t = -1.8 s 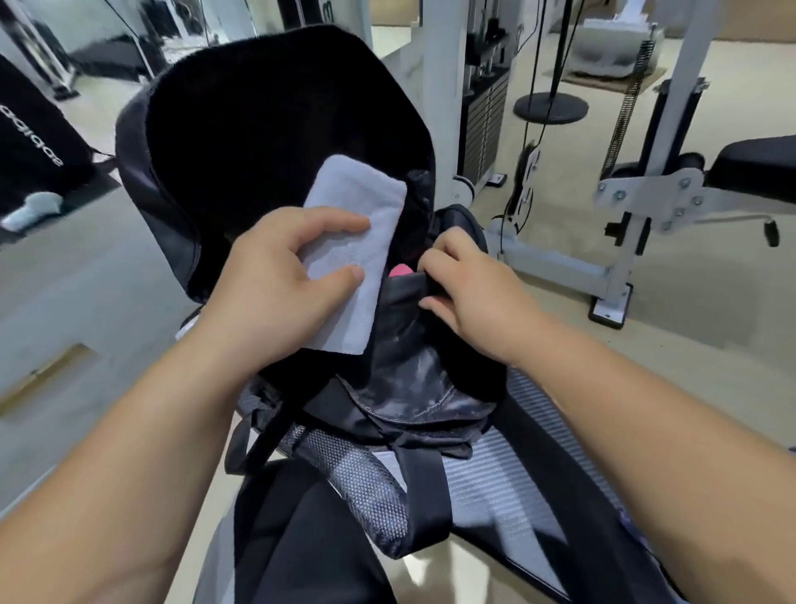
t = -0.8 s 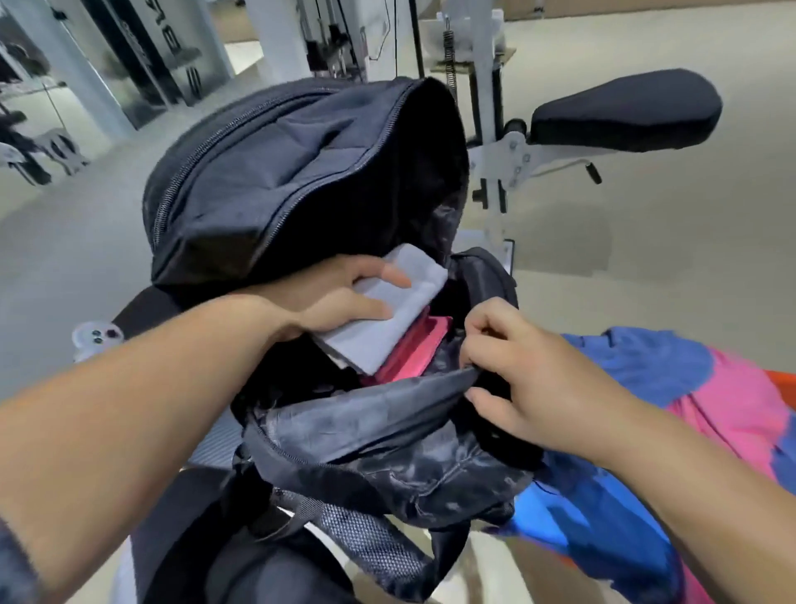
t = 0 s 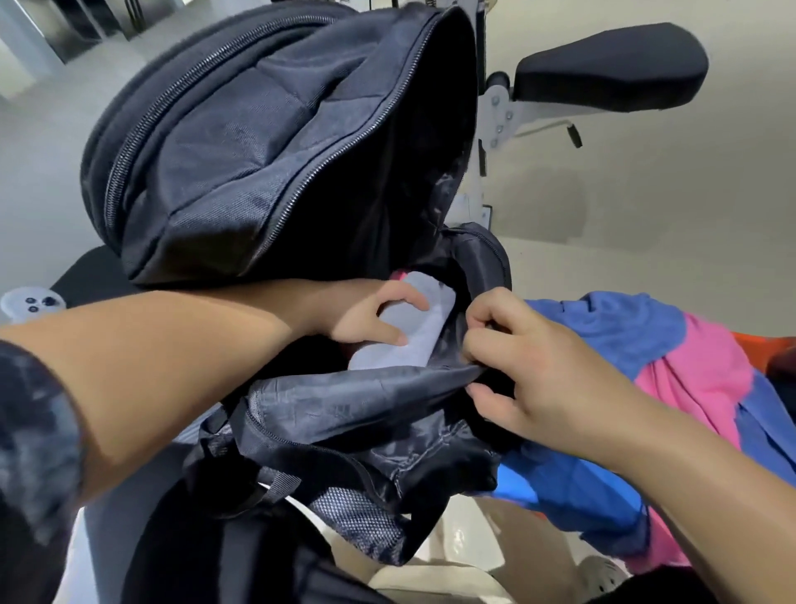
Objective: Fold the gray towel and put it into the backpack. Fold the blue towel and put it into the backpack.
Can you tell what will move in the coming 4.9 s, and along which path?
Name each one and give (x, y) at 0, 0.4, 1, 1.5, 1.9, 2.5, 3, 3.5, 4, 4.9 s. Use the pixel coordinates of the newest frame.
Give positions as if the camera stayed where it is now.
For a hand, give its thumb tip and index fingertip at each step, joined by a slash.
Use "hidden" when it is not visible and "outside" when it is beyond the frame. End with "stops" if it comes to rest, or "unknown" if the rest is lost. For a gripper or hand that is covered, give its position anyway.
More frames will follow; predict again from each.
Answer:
folded gray towel: (408, 330) (421, 332) (421, 315) (421, 315) hidden hidden hidden hidden hidden hidden
black backpack: (323, 249) (319, 259) (319, 254) (313, 276) (193, 228) (26, 188) (370, 311) stops
blue towel: (616, 330) (616, 330) (616, 330) (616, 330) (616, 330) (616, 330) (580, 342) (569, 362) (571, 384) (501, 342)
left hand: (409, 337)/(426, 301) (417, 331)/(438, 300) (423, 294)/(442, 264) (395, 343)/(432, 297) (304, 273)/(328, 225) (171, 239)/(187, 197) (421, 298)/(410, 261) (527, 403)/(506, 360) (504, 377)/(497, 380) (452, 296)/(419, 298)
right hand: (477, 382)/(487, 368) (481, 386)/(492, 371) (456, 392)/(444, 310) (400, 382)/(487, 246) (317, 345)/(380, 213) (228, 286)/(247, 193) (454, 341)/(461, 315) (553, 401)/(570, 345) (578, 375)/(562, 337) (602, 326)/(595, 315)

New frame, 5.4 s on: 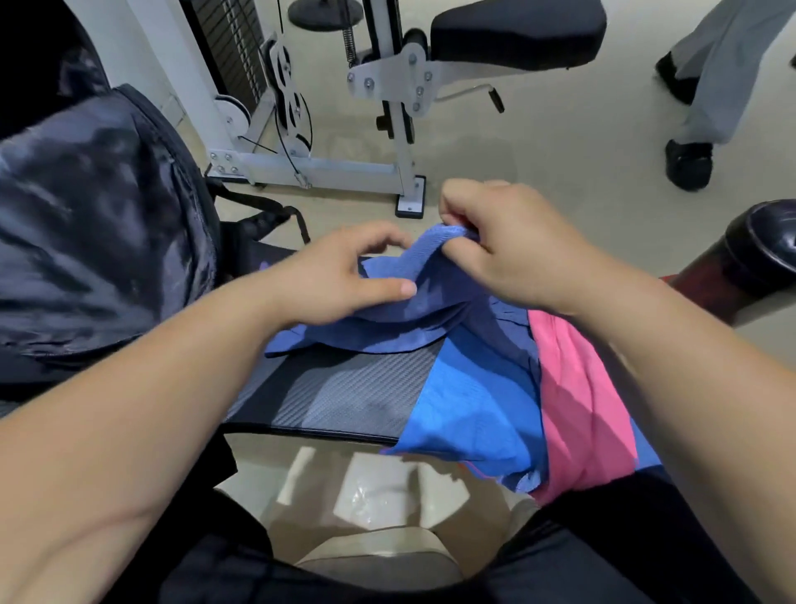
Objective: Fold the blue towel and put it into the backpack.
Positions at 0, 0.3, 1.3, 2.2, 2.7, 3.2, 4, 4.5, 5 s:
blue towel: (404, 299) (397, 284) (427, 402) (410, 363) (375, 340) (384, 340) (422, 360) (435, 361) (428, 365)
left hand: (417, 294)/(414, 258) (384, 249)/(362, 248) (346, 285)/(368, 286) (397, 279)/(389, 235) (493, 398)/(473, 309) (489, 412)/(469, 319) (347, 321)/(321, 280) (359, 303)/(315, 320) (309, 326)/(284, 334)
right hand: (449, 237)/(460, 231) (491, 289)/(522, 276) (586, 265)/(567, 275) (544, 275)/(561, 247) (554, 382)/(574, 366) (586, 372)/(577, 366) (459, 346)/(479, 292) (417, 359)/(434, 298) (427, 368)/(447, 299)

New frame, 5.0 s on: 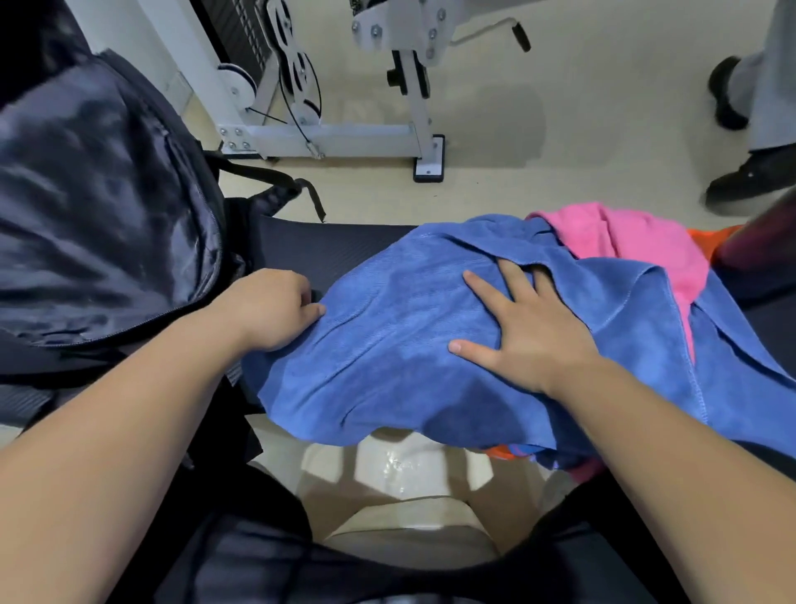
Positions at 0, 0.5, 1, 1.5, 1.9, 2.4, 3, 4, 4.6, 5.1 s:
blue towel: (454, 336) (458, 333) (457, 336) (465, 331) (462, 339) (463, 334) (451, 334) (386, 347) (436, 330) (476, 324)
left hand: (324, 303)/(299, 313) (311, 251)/(318, 282) (298, 247)/(284, 269) (304, 213)/(281, 244) (282, 248)/(255, 274) (316, 298)/(322, 266) (280, 290)/(252, 296) (264, 321)/(255, 333) (313, 367)/(315, 351) (434, 383)/(457, 317)
right hand: (451, 342)/(471, 266) (515, 272)/(538, 227) (426, 289)/(448, 239) (337, 267)/(314, 213) (342, 263)/(336, 259) (355, 228)/(355, 226) (373, 205)/(373, 203) (287, 185)/(282, 179) (366, 211)/(373, 215) (440, 215)/(467, 173)

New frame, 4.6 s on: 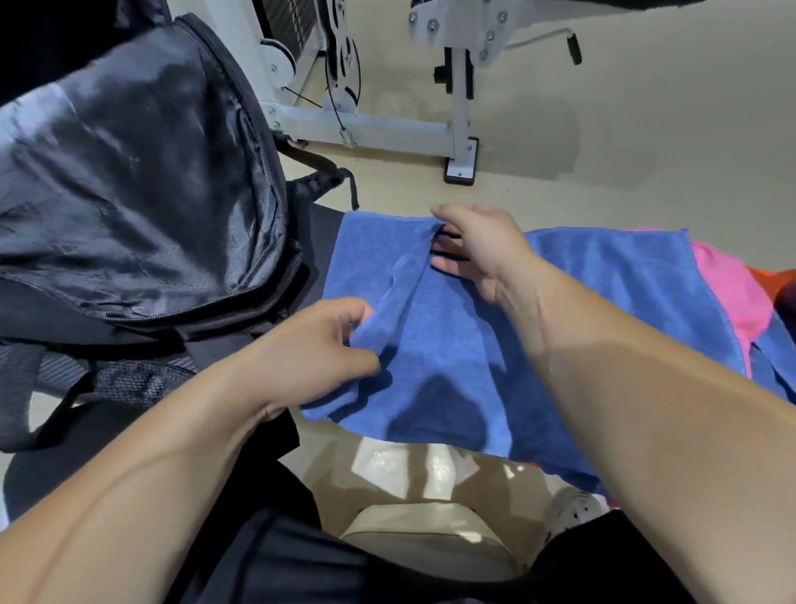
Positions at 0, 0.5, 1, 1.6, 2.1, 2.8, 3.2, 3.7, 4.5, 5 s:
blue towel: (498, 342) (536, 341) (546, 337) (573, 333) (557, 351) (561, 355) (547, 346) (531, 345) (457, 328) (448, 325)
left hand: (376, 368)/(377, 351) (494, 397)/(521, 332) (511, 430)/(525, 410) (429, 369)/(406, 374) (399, 430)/(418, 414) (421, 377)/(381, 388) (394, 332)/(377, 341) (399, 288)/(370, 276) (308, 310)/(303, 314) (513, 420)/(472, 403)
right hand: (430, 212)/(435, 217) (509, 226)/(537, 185) (541, 259)/(541, 216) (474, 409)/(500, 393) (523, 440)/(513, 432) (540, 478)/(522, 447) (532, 336)/(542, 302) (515, 313)/(537, 268) (341, 266)/(341, 217) (501, 279)/(499, 265)

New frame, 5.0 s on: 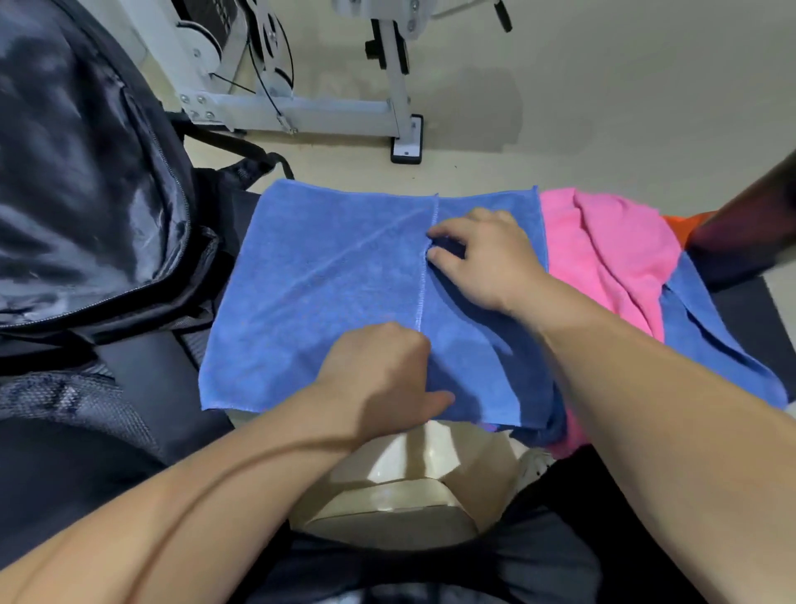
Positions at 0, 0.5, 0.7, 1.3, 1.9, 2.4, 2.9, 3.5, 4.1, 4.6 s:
blue towel: (379, 299) (383, 299) (396, 292) (427, 306) (410, 312) (410, 324) (409, 322) (405, 287) (396, 314) (394, 321)
left hand: (449, 385)/(405, 373) (388, 392)/(383, 384) (414, 376)/(410, 372) (571, 419)/(557, 409) (396, 300)/(356, 240) (365, 264)/(351, 225) (345, 236)/(333, 211) (341, 173)/(322, 162) (260, 337)/(275, 329) (268, 361)/(274, 351)
right hand: (430, 248)/(429, 234) (411, 233)/(417, 218) (432, 201)/(430, 188) (527, 260)/(541, 233) (416, 318)/(438, 245) (450, 247)/(464, 235) (478, 223)/(479, 208) (508, 166)/(508, 163) (503, 374)/(515, 365) (513, 402)/(500, 394)

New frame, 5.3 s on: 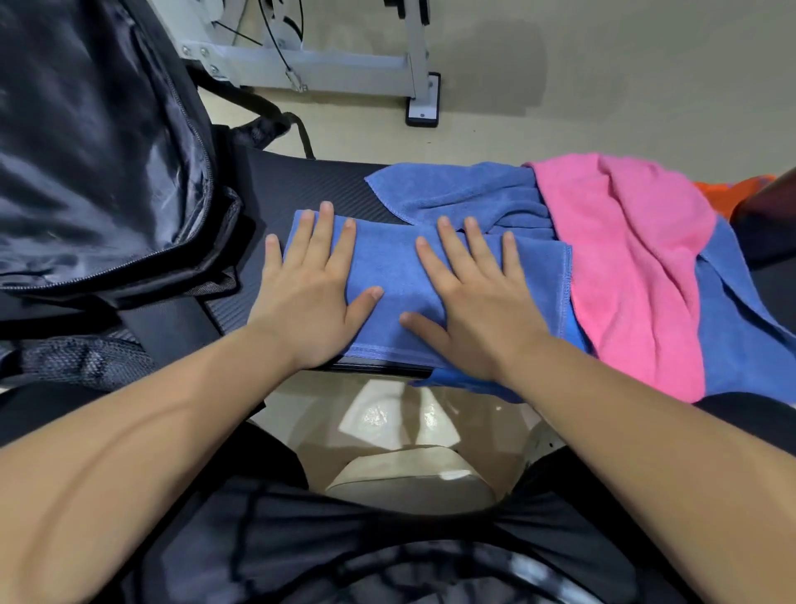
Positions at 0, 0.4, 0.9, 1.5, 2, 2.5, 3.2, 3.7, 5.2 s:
blue towel: (417, 296) (424, 296) (415, 295) (415, 295) (458, 299) (502, 303) (484, 312) (449, 314) (410, 279)
left hand: (376, 285)/(342, 223) (350, 259)/(315, 203) (333, 271)/(316, 256) (316, 272)/(329, 235) (450, 268)/(472, 211) (531, 320)/(542, 297) (485, 319)/(427, 244) (417, 309)/(392, 295) (387, 363)/(370, 267)
right hand: (405, 313)/(427, 241) (430, 318)/(458, 240) (378, 314)/(414, 236) (379, 307)/(411, 233) (491, 242)/(484, 215) (547, 277)/(562, 228) (503, 280)/(489, 241) (486, 280)/(476, 189) (424, 364)/(439, 276)

